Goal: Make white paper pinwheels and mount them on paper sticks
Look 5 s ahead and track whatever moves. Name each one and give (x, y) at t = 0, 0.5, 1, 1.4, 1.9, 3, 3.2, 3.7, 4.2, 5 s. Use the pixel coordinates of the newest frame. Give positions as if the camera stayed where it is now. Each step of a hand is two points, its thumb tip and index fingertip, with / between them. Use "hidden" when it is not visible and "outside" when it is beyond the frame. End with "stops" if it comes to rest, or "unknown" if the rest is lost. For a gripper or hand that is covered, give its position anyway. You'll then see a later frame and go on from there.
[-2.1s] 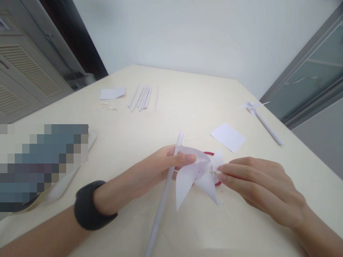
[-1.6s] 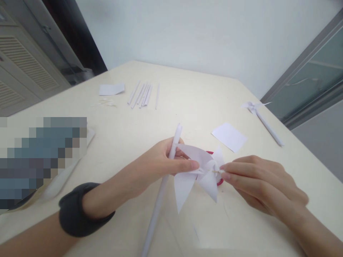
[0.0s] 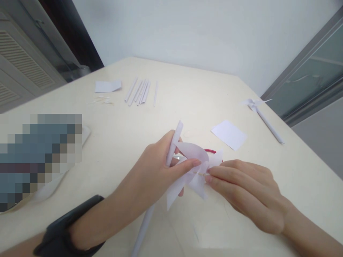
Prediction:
white paper pinwheel head: (196, 168) (196, 169) (196, 166) (199, 157) (198, 163) (217, 163) (221, 161) stops
rolled white paper stick: (156, 191) (158, 190) (159, 189) (156, 189) (156, 193) (152, 195) (152, 197) (154, 199) (154, 200) (161, 201)
left hand: (201, 158)/(186, 155) (202, 160)/(187, 155) (183, 156)/(179, 162) (188, 162)/(178, 154) (199, 167)/(181, 156) (189, 144)/(194, 163) (196, 150)/(189, 169) (202, 159)/(189, 174) (202, 159)/(191, 174) (194, 157)/(182, 179)
right hand: (225, 186)/(210, 186) (219, 194)/(211, 191) (218, 189)/(210, 188) (216, 171)/(207, 170) (209, 173)/(208, 168) (219, 169)/(217, 161) (226, 165)/(224, 156) (219, 165)/(218, 158) (217, 167)/(218, 159) (224, 166)/(222, 159)

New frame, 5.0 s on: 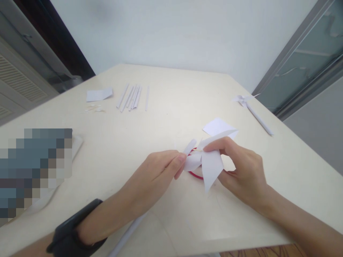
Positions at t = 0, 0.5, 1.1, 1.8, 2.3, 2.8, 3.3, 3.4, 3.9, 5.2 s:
white paper pinwheel head: (208, 158) (207, 158) (207, 162) (206, 165) (209, 167) (208, 167) (212, 162) (212, 162) (211, 164) (197, 145)
rolled white paper stick: (152, 200) (155, 198) (162, 199) (178, 206) (181, 207) (184, 204) (179, 198) (180, 197) (184, 197) (162, 202)
left hand: (182, 155)/(172, 177) (186, 157)/(174, 177) (189, 164)/(182, 179) (187, 175)/(187, 183) (191, 174)/(188, 187) (192, 173)/(186, 189) (193, 169)/(194, 150) (194, 169)/(195, 151) (196, 171)/(197, 151) (190, 154)/(191, 142)
right hand: (213, 161)/(208, 155) (210, 163)/(208, 156) (206, 165)/(206, 158) (206, 167)/(205, 161) (207, 168)/(209, 163) (208, 169)/(208, 165) (211, 165)/(211, 158) (212, 166)/(211, 159) (210, 167)/(210, 160) (209, 146)/(206, 138)

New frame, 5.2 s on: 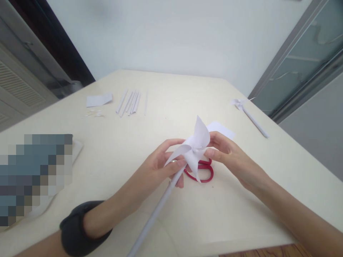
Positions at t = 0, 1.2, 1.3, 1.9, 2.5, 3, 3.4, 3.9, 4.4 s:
white paper pinwheel head: (194, 148) (198, 158) (198, 157) (168, 125) (209, 77) (213, 112) (234, 105) (233, 104) (231, 106)
rolled white paper stick: (161, 205) (149, 210) (154, 211) (170, 191) (219, 119) (235, 120) (246, 121) (246, 119) (246, 123)
left hand: (187, 157)/(189, 145) (190, 166)/(190, 153) (191, 167)/(191, 153) (167, 139)/(168, 140) (183, 157)/(184, 149) (191, 171)/(191, 169) (192, 176)/(193, 175) (191, 184)/(195, 185) (177, 162)/(185, 164)
right hand: (205, 150)/(203, 142) (199, 161)/(194, 159) (199, 161)/(192, 158) (194, 170)/(188, 166) (222, 131)/(215, 132) (245, 129)/(248, 125) (248, 127)/(251, 123) (250, 124)/(255, 120) (221, 132)/(218, 130)

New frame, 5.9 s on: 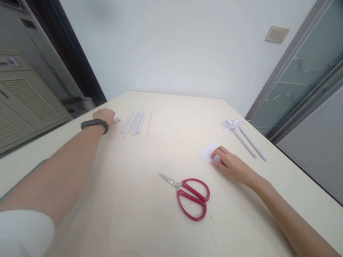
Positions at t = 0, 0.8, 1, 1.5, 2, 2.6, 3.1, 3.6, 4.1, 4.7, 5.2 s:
white paper square: hidden (169, 140) (192, 171) (196, 172) (196, 173) (198, 169) (180, 176) (178, 176) (187, 186) (193, 179) (194, 185)
right hand: (216, 161)/(213, 160) (215, 160)/(205, 166) (204, 170)/(205, 182) (204, 169)/(205, 171) (204, 168)/(206, 170) (209, 166)/(208, 165) (197, 186)/(179, 176) (198, 189)/(177, 183) (189, 195)/(193, 191) (192, 188)/(196, 187) (195, 188)/(198, 191)

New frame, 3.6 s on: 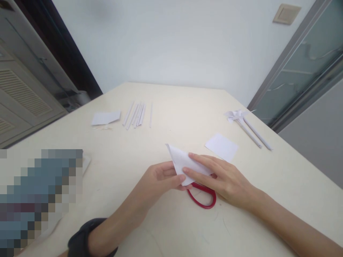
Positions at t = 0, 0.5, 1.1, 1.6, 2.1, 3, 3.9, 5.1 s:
white paper square: (188, 166) (197, 176) (202, 169) (205, 174) (205, 171) (210, 195) (188, 183) (187, 187)
left hand: (189, 172)/(193, 165) (192, 179)/(194, 185) (193, 184)/(194, 188) (195, 185)/(194, 194) (188, 183)/(187, 190) (196, 203)/(189, 210) (180, 167)/(176, 176) (203, 193)/(203, 200)
right hand: (207, 178)/(188, 174) (200, 184)/(203, 181) (202, 178)/(206, 177) (207, 177)/(208, 180) (212, 165)/(213, 176) unknown

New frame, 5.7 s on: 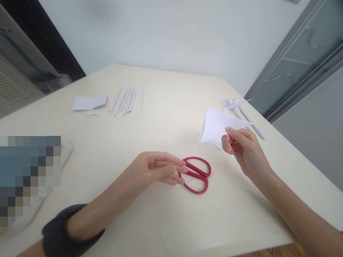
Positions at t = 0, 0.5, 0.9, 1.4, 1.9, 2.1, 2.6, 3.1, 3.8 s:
white paper square: (219, 126) (185, 168) (185, 172) (189, 174) (196, 161) (203, 170) (190, 163) (183, 173) (180, 168)
left hand: (181, 166)/(186, 166) (180, 161)/(180, 171) (181, 163)/(184, 177) (181, 166)/(182, 177) (182, 164)/(190, 157) (181, 166)/(192, 161) (179, 163)/(181, 166) (185, 168)/(187, 161) (178, 162)/(179, 163)
right hand: (225, 130)/(226, 150) (196, 165)/(201, 183) (194, 164)/(197, 179) (195, 160)/(198, 180) (200, 157)/(193, 154) (203, 159)/(193, 163) (200, 159)/(192, 154) (195, 172)/(191, 174) (194, 169)/(191, 171)

